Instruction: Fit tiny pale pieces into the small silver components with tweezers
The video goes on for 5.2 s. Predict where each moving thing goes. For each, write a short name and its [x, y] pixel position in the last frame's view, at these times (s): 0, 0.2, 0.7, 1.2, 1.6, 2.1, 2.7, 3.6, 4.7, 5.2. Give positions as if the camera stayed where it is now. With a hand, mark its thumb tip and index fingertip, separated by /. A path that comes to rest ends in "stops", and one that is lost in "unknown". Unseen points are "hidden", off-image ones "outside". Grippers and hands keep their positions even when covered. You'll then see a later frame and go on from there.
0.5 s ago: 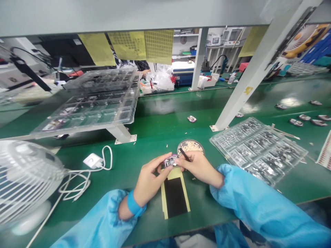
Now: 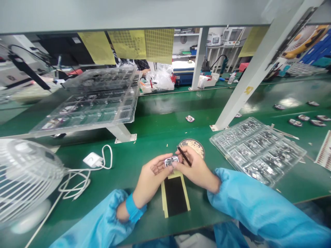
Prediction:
black tweezers: [185, 156] [186, 165] [185, 166] [185, 170] [184, 169] [185, 163] [180, 159] [182, 163] [199, 149] [179, 163]
small silver component housing: [171, 161] [171, 163] [170, 165] [172, 168] [172, 166] [169, 162] [170, 164] [167, 166] [147, 128] [147, 128]
small silver component housing: [190, 118] [190, 118] [190, 118] [190, 118] [190, 118] [190, 118] [190, 118] [190, 118] [174, 124] [151, 176]
left hand: [174, 167]/[173, 155] [173, 166]/[172, 154] [176, 169]/[175, 157] [178, 173]/[177, 158] [174, 170]/[174, 156] [172, 168]/[171, 156] [172, 167]/[174, 159] [170, 168]/[175, 161] [179, 127]/[175, 122] [166, 168]/[166, 164]
right hand: [173, 165]/[177, 155] [175, 170]/[173, 162] [179, 170]/[174, 164] [181, 171]/[177, 166] [180, 169]/[176, 163] [175, 166]/[174, 153] [167, 166]/[173, 164] [174, 167]/[172, 163] [196, 146]/[192, 153] [171, 172]/[172, 169]

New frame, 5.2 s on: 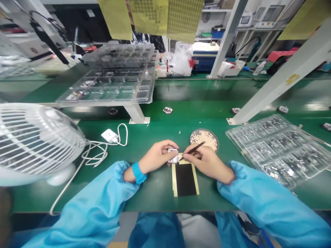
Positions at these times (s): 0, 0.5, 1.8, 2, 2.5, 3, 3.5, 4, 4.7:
black tweezers: [192, 150] [198, 149] [198, 152] [202, 147] [282, 118] [267, 121] [236, 126] [193, 150] [194, 147]
small silver component housing: [173, 156] [173, 157] [176, 157] [177, 155] [182, 159] [179, 154] [177, 154] [178, 150] [180, 150]
small dark circuit insert: hidden hidden hidden hidden hidden hidden [218, 131] [179, 151] [180, 150]
left hand: [180, 153]/[179, 150] [176, 155]/[180, 151] [179, 155]/[181, 151] [179, 153]/[178, 147] [185, 155]/[181, 152] [183, 155]/[181, 147] [176, 144]/[181, 146] [174, 153]/[180, 140] [179, 156]/[182, 142]
right hand: [184, 157]/[184, 155] [190, 154]/[190, 152] [190, 158]/[190, 157] [199, 149]/[198, 154] [271, 121]/[283, 124] unknown

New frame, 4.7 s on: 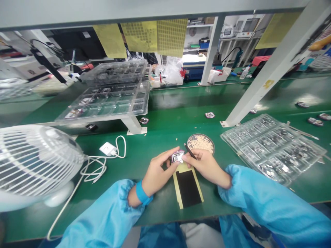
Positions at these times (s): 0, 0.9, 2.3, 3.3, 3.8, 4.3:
black tweezers: [191, 153] [192, 152] [189, 157] [217, 131] [193, 158] [191, 159]
small silver component housing: [178, 157] [177, 157] [174, 159] [157, 119] stops
small silver component housing: [209, 115] [209, 115] [209, 115] [198, 115] [177, 155] [173, 168]
left hand: [177, 162]/[179, 148] [181, 163]/[180, 150] [178, 160]/[181, 156] [200, 120]/[197, 114] [179, 153]/[178, 149] [177, 167]/[181, 164]
right hand: [182, 156]/[185, 161] [180, 160]/[183, 153] [184, 160]/[181, 157] [213, 130]/[211, 138] [185, 165]/[186, 163] [183, 165]/[185, 164]

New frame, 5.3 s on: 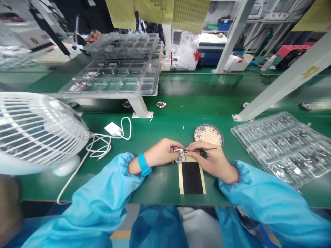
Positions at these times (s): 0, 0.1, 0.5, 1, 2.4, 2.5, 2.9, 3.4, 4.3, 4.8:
black tweezers: [199, 150] [204, 149] [201, 148] [221, 159] [207, 141] [206, 141] [201, 147] [203, 141] [204, 142] [205, 154]
small silver component housing: [179, 155] [180, 155] [180, 157] [192, 156] [183, 140] [181, 142] [184, 146] [188, 143] [189, 143] [190, 146]
left hand: [179, 155]/[186, 151] [179, 156]/[186, 151] [181, 155]/[188, 149] [191, 155]/[191, 153] [187, 144]/[185, 136] [187, 143]/[184, 137] [183, 137]/[185, 140] [188, 150]/[188, 135] [191, 150]/[189, 136] [191, 152]/[190, 139]
right hand: [190, 154]/[189, 151] [191, 155]/[190, 151] [189, 156]/[189, 153] [203, 161]/[206, 160] [194, 147]/[193, 145] [194, 149]/[194, 147] [189, 154]/[190, 155] [192, 144]/[192, 148] [191, 145]/[194, 140] [194, 155]/[189, 146]

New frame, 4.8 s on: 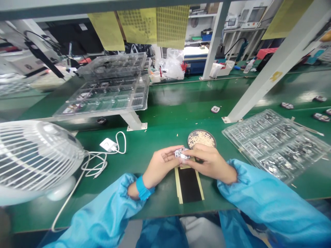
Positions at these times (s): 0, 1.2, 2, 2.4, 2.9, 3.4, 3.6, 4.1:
black tweezers: [198, 160] [194, 160] [195, 151] [195, 149] [198, 145] [194, 154] [193, 153] [201, 149]
left hand: [184, 159]/[183, 147] [184, 160]/[184, 147] [184, 158]/[184, 148] [184, 158]/[187, 150] stops
right hand: [187, 162]/[182, 153] [191, 160]/[186, 155] [184, 158]/[184, 150] [182, 156]/[186, 155] [187, 149]/[188, 148] [187, 158]/[185, 155] [187, 158]/[186, 156] [194, 152]/[192, 150]

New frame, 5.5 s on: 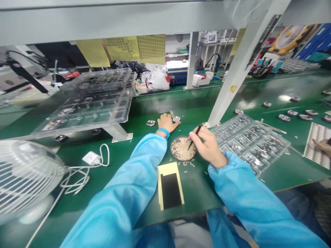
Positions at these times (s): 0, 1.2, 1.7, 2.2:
black tweezers: [194, 137] [174, 160] [173, 164] [172, 164]
small silver component housing: [176, 119] [143, 175] [144, 175] [142, 176]
left hand: [178, 122]/[173, 118] [158, 171]/[163, 168] stops
right hand: [191, 134]/[190, 140] [167, 166]/[166, 164] [166, 169]/[163, 167] [166, 171]/[164, 168]

